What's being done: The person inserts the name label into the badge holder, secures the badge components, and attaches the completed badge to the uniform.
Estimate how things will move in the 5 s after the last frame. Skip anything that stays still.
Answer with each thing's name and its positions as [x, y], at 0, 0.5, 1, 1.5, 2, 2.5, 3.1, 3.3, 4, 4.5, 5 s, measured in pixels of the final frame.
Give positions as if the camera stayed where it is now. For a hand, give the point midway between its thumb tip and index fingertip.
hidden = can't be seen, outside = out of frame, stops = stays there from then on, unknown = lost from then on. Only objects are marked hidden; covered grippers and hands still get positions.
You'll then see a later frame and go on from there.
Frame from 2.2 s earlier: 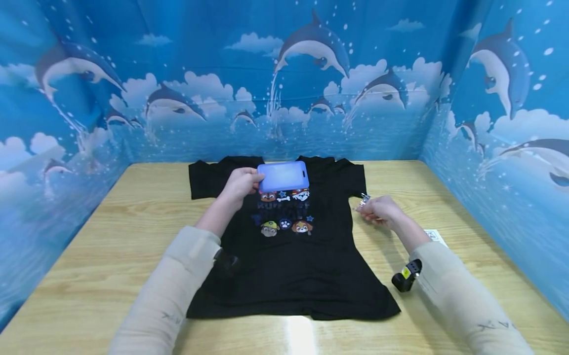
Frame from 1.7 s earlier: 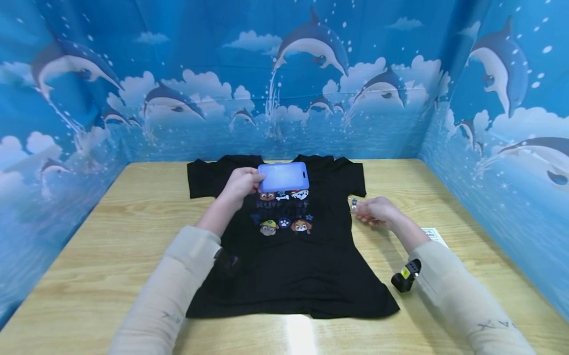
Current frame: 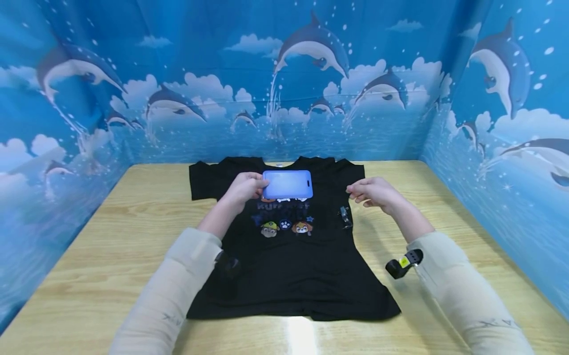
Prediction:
right hand: [348, 189] [332, 182] [309, 182] [301, 189] [299, 189] [298, 189] [297, 189] [296, 189] [300, 190] stops

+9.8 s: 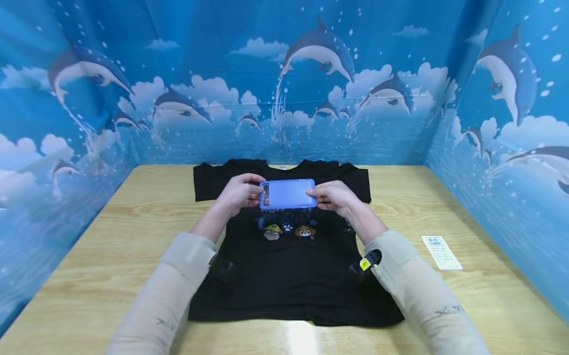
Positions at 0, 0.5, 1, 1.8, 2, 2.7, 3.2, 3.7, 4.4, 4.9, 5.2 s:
blue badge holder back cover: [293, 193] [294, 195] [294, 194] [297, 195] [298, 195] [299, 195] [300, 195] [302, 195] stops
right hand: [307, 192] [309, 194] [309, 194] [312, 194] [313, 193] [313, 193] [315, 193] [317, 194] [320, 193] [321, 198] [322, 199]

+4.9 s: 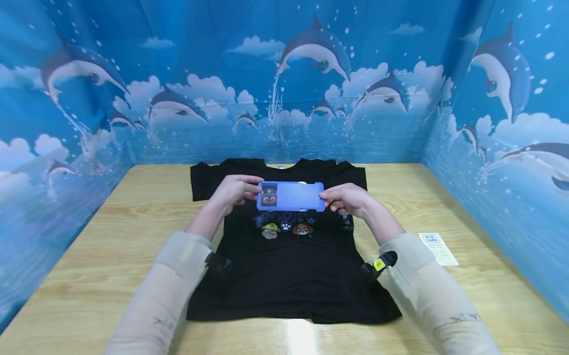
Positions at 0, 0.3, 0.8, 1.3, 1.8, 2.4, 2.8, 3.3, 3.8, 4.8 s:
blue badge holder back cover: [300, 196] [301, 196] [309, 196] [323, 196] [340, 199] [350, 193] [348, 197] [344, 201] stops
right hand: [319, 196] [320, 197] [329, 198] [343, 196] [358, 199] [368, 195] [362, 197] [367, 197] [383, 193] [436, 229]

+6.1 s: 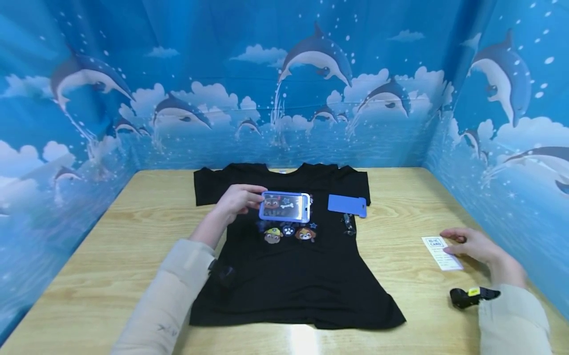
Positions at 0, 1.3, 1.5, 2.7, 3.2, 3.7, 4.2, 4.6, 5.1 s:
white printed name card: [442, 253] [440, 251] [435, 247] [408, 221] [392, 212] [370, 215] [359, 210] [347, 203] [329, 195]

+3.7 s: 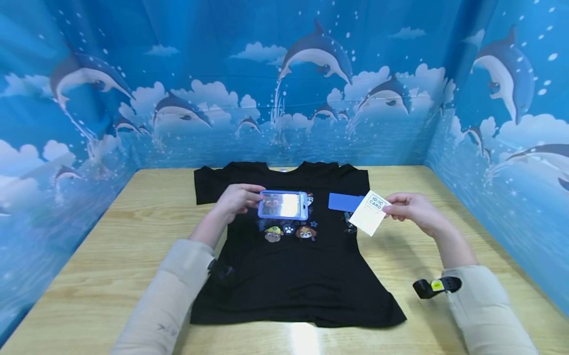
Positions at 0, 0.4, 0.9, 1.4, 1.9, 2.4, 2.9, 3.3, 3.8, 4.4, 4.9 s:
white printed name card: [371, 213] [359, 208] [347, 200] [328, 192] [315, 192] [311, 190] [303, 194] [297, 196] [294, 197] [289, 198] [286, 199]
right hand: [383, 208] [373, 205] [361, 200] [341, 192] [327, 195] [322, 194] [315, 200] [309, 203] [308, 203] [305, 204] [303, 204]

